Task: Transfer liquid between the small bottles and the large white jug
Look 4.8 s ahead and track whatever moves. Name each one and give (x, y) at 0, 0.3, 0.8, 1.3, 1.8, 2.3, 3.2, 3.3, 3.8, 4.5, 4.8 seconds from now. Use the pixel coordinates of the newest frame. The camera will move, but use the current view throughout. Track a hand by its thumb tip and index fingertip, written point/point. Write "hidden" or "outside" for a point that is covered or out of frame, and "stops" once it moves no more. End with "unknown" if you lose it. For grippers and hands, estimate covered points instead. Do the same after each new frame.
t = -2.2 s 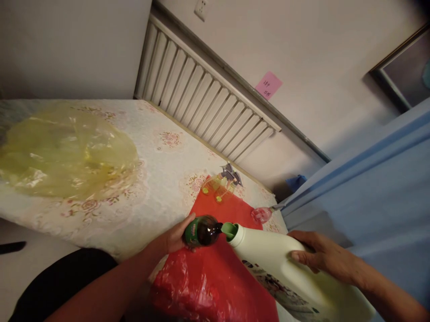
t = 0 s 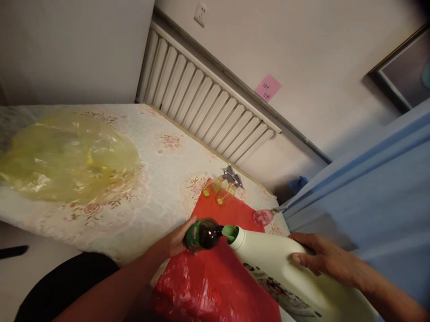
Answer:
large white jug: (294, 276) (289, 276) (280, 268) (251, 242) (233, 241) (233, 236) stops
dark green bottle: (202, 233) (202, 233) (199, 232) (177, 254) (202, 296) (217, 298) (242, 302) (245, 302) (252, 313) (254, 313) (258, 310)
black pump head with tube: hidden hidden (231, 232) (231, 232) (231, 232) (231, 232) (279, 231) (300, 236) (310, 252) (280, 268) (277, 271)
left hand: (199, 217)/(214, 227) (197, 217)/(212, 227) (192, 216)/(206, 229) (172, 238)/(188, 247) (198, 271)/(216, 286) unknown
right hand: (290, 257)/(293, 260) (288, 259)/(287, 262) (300, 255)/(298, 262) (289, 239)/(276, 254) (267, 242)/(254, 252) (253, 236)/(252, 235) (294, 239)/(287, 229) (325, 250)/(312, 235) (363, 286)/(340, 259) (315, 298)/(299, 269) (312, 306)/(294, 273)

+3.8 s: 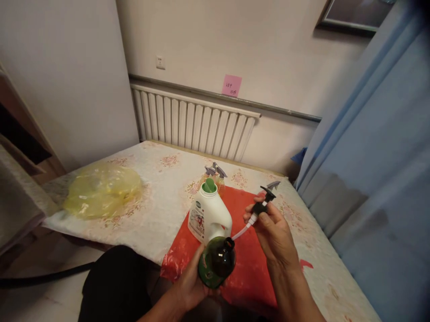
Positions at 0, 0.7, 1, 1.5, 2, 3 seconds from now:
black pump head with tube: (259, 207) (244, 228) (243, 231) (245, 237) (241, 236) (236, 236)
left hand: (207, 243)/(225, 261) (207, 240)/(227, 257) (209, 238)/(231, 255) (210, 236)/(231, 250) (207, 236)/(230, 257) (211, 238)/(228, 250)
right hand: (261, 211)/(258, 201) (242, 233)/(240, 219) (241, 239)/(238, 223) (236, 245)/(238, 228) (237, 245)/(238, 226) (226, 281)/(230, 233)

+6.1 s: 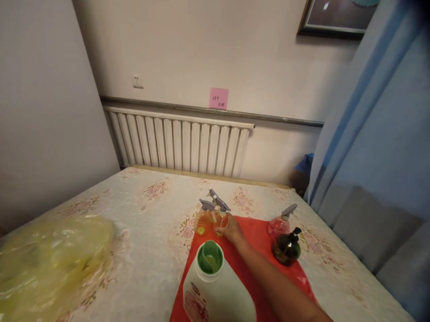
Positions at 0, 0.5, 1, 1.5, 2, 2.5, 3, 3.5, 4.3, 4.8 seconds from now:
clear yellow spray bottle: (220, 222) (241, 233) hidden hidden hidden hidden hidden hidden hidden outside
grey trigger spray head: (221, 204) (245, 202) (310, 260) outside outside outside outside outside (253, 259) hidden
right hand: (218, 228)/(224, 215) (236, 229)/(242, 220) outside/(296, 297) outside outside outside outside outside (249, 263)/(251, 260) unknown

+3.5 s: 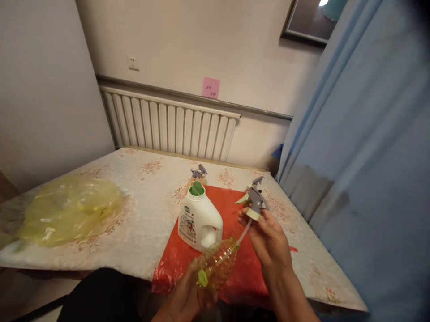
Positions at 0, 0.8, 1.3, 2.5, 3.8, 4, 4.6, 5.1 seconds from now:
large white jug: (199, 219) (199, 219) (199, 219) (190, 218) (224, 228) (227, 232) (230, 240) (226, 239)
clear yellow spray bottle: (216, 267) (178, 241) (155, 225) (147, 200) (186, 230) (187, 231) (189, 234) (191, 235)
grey trigger spray head: (255, 200) (227, 208) hidden hidden (208, 214) stops
right hand: (259, 215)/(253, 205) (223, 209)/(225, 208) unknown

